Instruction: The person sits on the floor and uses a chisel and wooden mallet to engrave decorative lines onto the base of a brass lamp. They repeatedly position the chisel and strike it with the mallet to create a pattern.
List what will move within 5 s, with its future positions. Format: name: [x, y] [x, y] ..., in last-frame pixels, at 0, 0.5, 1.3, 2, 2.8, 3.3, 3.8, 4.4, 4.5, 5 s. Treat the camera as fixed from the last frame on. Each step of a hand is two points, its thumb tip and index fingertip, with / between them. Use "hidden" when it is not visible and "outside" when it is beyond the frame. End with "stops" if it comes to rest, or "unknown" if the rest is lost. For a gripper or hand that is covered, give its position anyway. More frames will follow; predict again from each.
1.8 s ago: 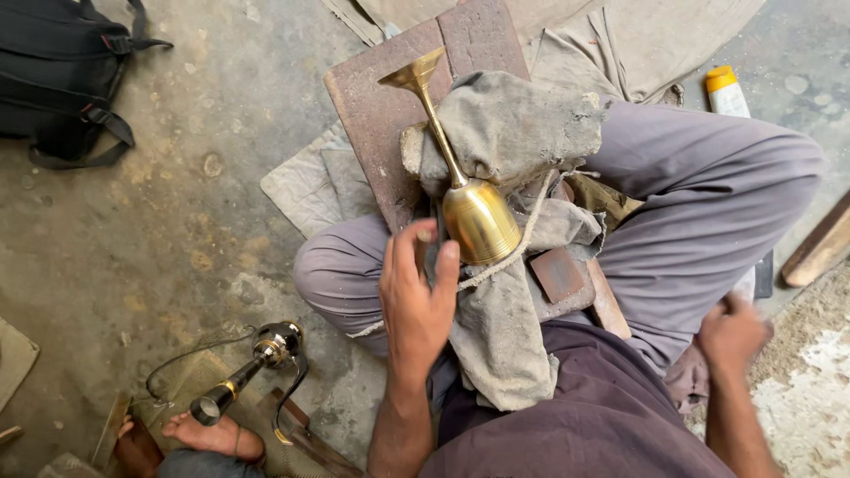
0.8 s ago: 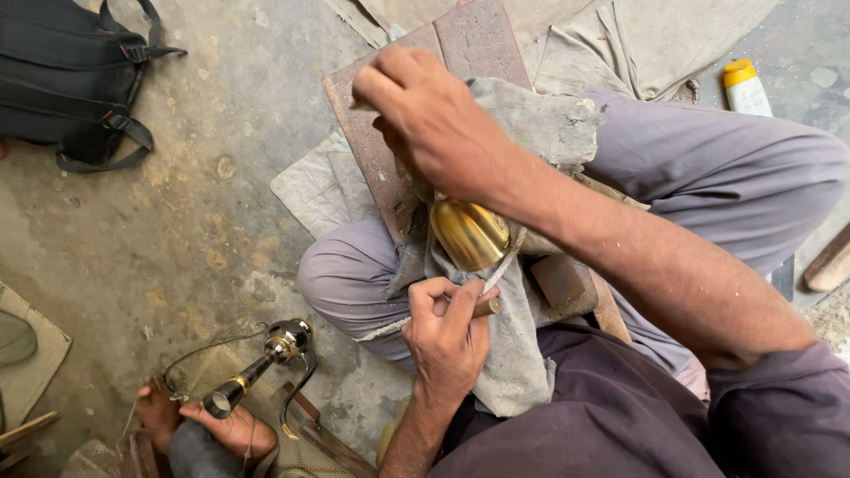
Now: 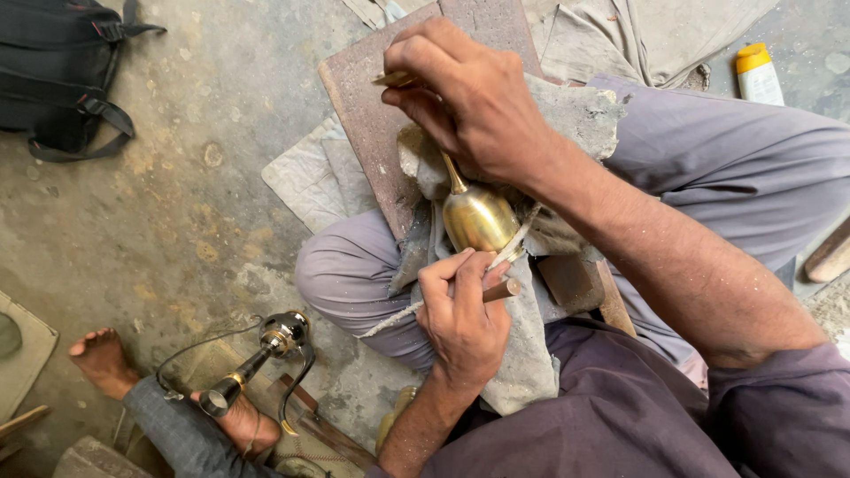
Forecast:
small engraving chisel: [495, 292] [459, 277] [607, 375] [617, 216] [622, 230] [628, 248] [625, 267] [617, 199] [615, 207] [609, 204]
left hand: [495, 264]/[486, 258] [502, 286]/[467, 255] [578, 367]/[543, 370] [568, 337]/[561, 307] [570, 339]/[565, 308] [571, 337]/[567, 309] [571, 343]/[566, 311] [565, 344]/[559, 314] [565, 343]/[558, 314] [562, 281]/[487, 230]
right hand: [394, 98]/[398, 73] [435, 75]/[440, 71] [571, 385]/[543, 328] [571, 222]/[573, 206] [568, 230]/[584, 222] [576, 245]/[589, 239] [576, 263]/[585, 258] [579, 227]/[574, 201] [570, 236]/[574, 209] [558, 230]/[553, 216]

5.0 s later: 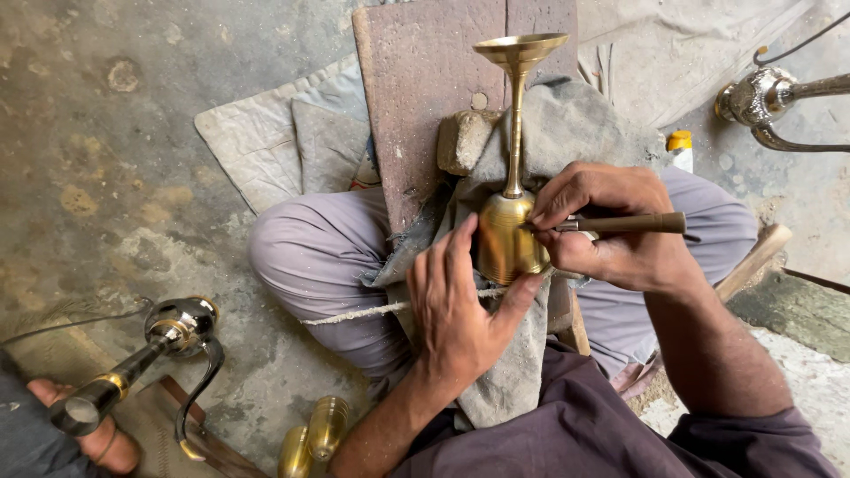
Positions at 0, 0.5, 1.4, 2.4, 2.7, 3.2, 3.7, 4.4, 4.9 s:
brass goblet: [513, 208] [513, 208] [509, 209] [504, 212] [503, 214] [503, 215] [489, 216] [479, 211] [495, 208]
small engraving chisel: [606, 224] [600, 213] [613, 220] [603, 252] [593, 258] [583, 266] [555, 300] [546, 257] [555, 241]
left hand: [534, 288]/[466, 226] [534, 280]/[482, 208] [545, 308]/[472, 211] [522, 312]/[451, 221] [516, 316]/[446, 224] [509, 321]/[439, 226] [457, 277]/[436, 216] [479, 269]/[417, 218] [477, 276]/[435, 204]
right hand: [552, 240]/[549, 225] [538, 243]/[555, 220] [555, 238]/[561, 227] [549, 256]/[558, 253] [542, 265]/[553, 262] [533, 274]/[543, 272] [512, 280]/[526, 279] [509, 253]/[513, 243] [515, 235]/[525, 228]

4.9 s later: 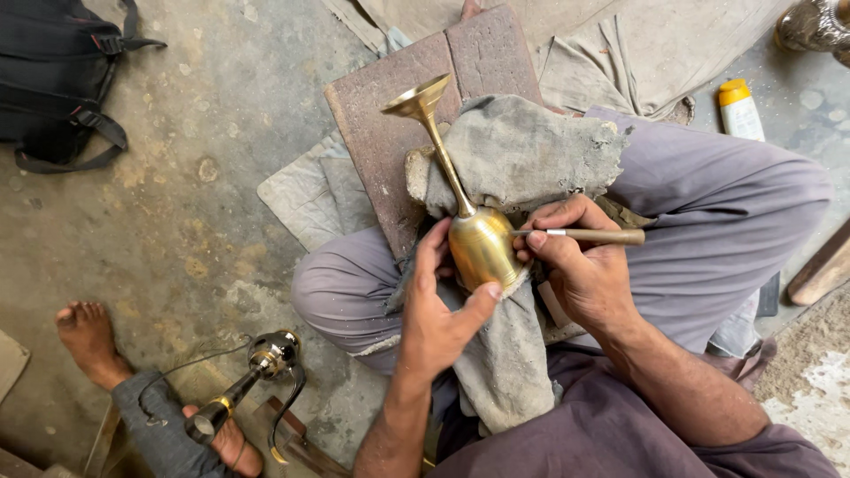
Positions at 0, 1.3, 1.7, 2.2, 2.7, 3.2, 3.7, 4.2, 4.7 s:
brass goblet: [473, 223] [497, 245] [505, 246] [510, 246] [514, 245] [514, 243] [493, 228] [481, 222] [480, 213]
small engraving chisel: [580, 235] [608, 285] [619, 296] [617, 319] [614, 338] [612, 345] [592, 290] [582, 270] [579, 260]
left hand: [496, 285]/[451, 222] [552, 330]/[462, 269] [559, 331]/[471, 270] [559, 325]/[475, 270] [564, 326]/[477, 270] [558, 321]/[479, 268] [495, 280]/[468, 229] [490, 293]/[451, 267] [492, 292]/[445, 246]
right hand: [537, 236]/[547, 228] [553, 274]/[565, 271] [562, 283]/[577, 284] [559, 294]/[576, 296] [555, 314]/[571, 310] [554, 328]/[567, 323] [541, 287]/[558, 259] [533, 259]/[556, 258] [535, 254]/[550, 238]

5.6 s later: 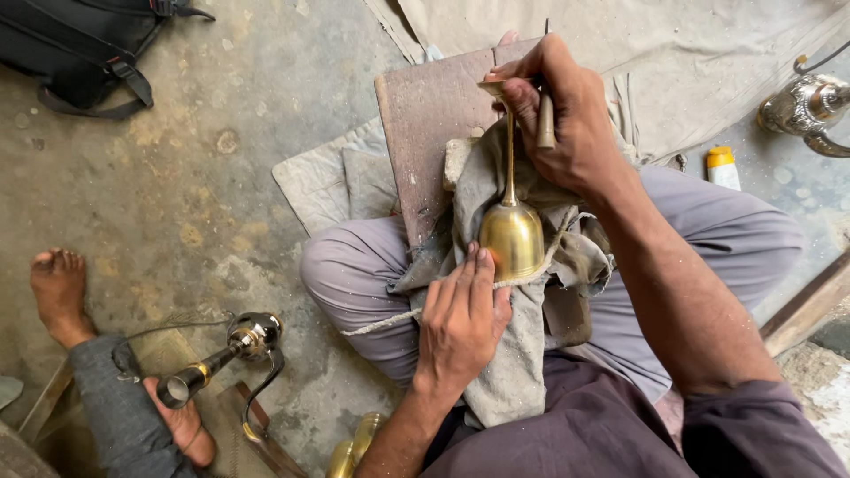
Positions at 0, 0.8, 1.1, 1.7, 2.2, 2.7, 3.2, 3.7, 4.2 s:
small engraving chisel: [546, 96] [539, 117] [542, 126] [482, 345] [423, 221] [448, 206] [449, 207] [454, 205] [459, 209]
wooden mallet stick: hidden hidden hidden hidden hidden [818, 126] [466, 123] [480, 103] [488, 96]
left hand: [505, 288]/[484, 249] [464, 210]/[480, 142] [461, 227]/[462, 150] [514, 332]/[516, 329] [463, 226]/[429, 206] [479, 205]/[452, 197] [483, 207]/[459, 202] [484, 206]/[460, 215] [490, 210]/[466, 224]
right hand: [508, 74]/[520, 77] [505, 97]/[512, 100] [499, 106]/[507, 102] [627, 316]/[632, 282] [569, 277]/[566, 270] [751, 229]/[800, 188] [599, 29]/[588, 20] [623, 9]/outside [640, 21]/[614, 1]

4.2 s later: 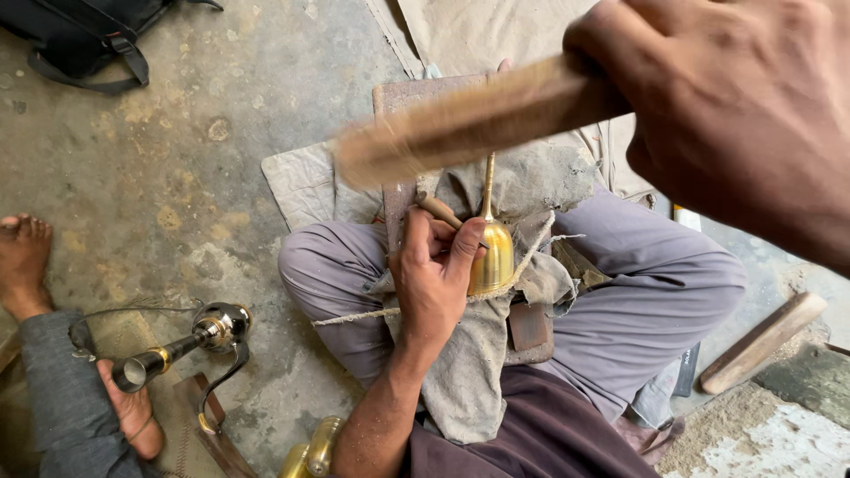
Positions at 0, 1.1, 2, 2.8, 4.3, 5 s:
brass goblet: [489, 231] [489, 231] [489, 231] [487, 228] [498, 216] [498, 216]
small engraving chisel: [449, 219] [461, 256] [504, 229] [456, 292] [453, 265] [484, 245]
wooden mallet stick: [489, 117] [582, 188] [664, 143] [502, 72] [537, 201] [608, 194]
left hand: [478, 223]/[454, 235] [494, 248]/[479, 230] [519, 245]/[508, 210] [466, 309]/[453, 284] [490, 257]/[470, 245] [509, 263]/[490, 239]
right hand: [630, 68]/[609, 48] [707, 170]/[700, 127] [714, 216]/[724, 175] [478, 105]/[515, 78] [681, 184]/[653, 141] [703, 210]/[690, 162]

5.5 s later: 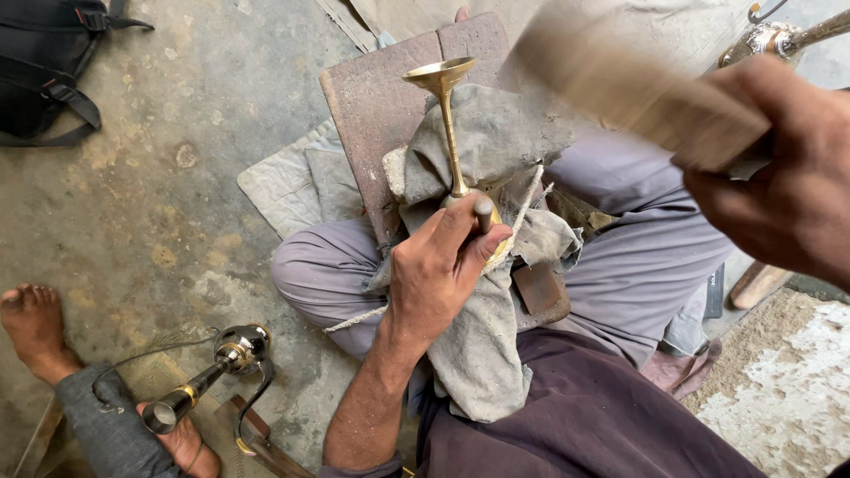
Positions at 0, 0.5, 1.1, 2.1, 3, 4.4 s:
brass goblet: [461, 194] [461, 194] [461, 194] [453, 207] [478, 228] [478, 228]
small engraving chisel: [483, 219] [502, 218] [477, 221] [426, 265] [513, 184] [465, 215]
wooden mallet stick: [644, 100] [688, 93] [607, 199] [469, 139] [688, 142] [596, 175]
left hand: [504, 234]/[484, 203] [517, 240]/[499, 197] [503, 227]/[486, 207] [440, 283]/[421, 252] [500, 211]/[509, 177] [473, 226]/[474, 195]
right hand: [699, 155]/[691, 101] [697, 176]/[714, 117] [679, 226]/[687, 189] [485, 234]/[482, 166] [639, 239]/[676, 191] [700, 195]/[695, 132]

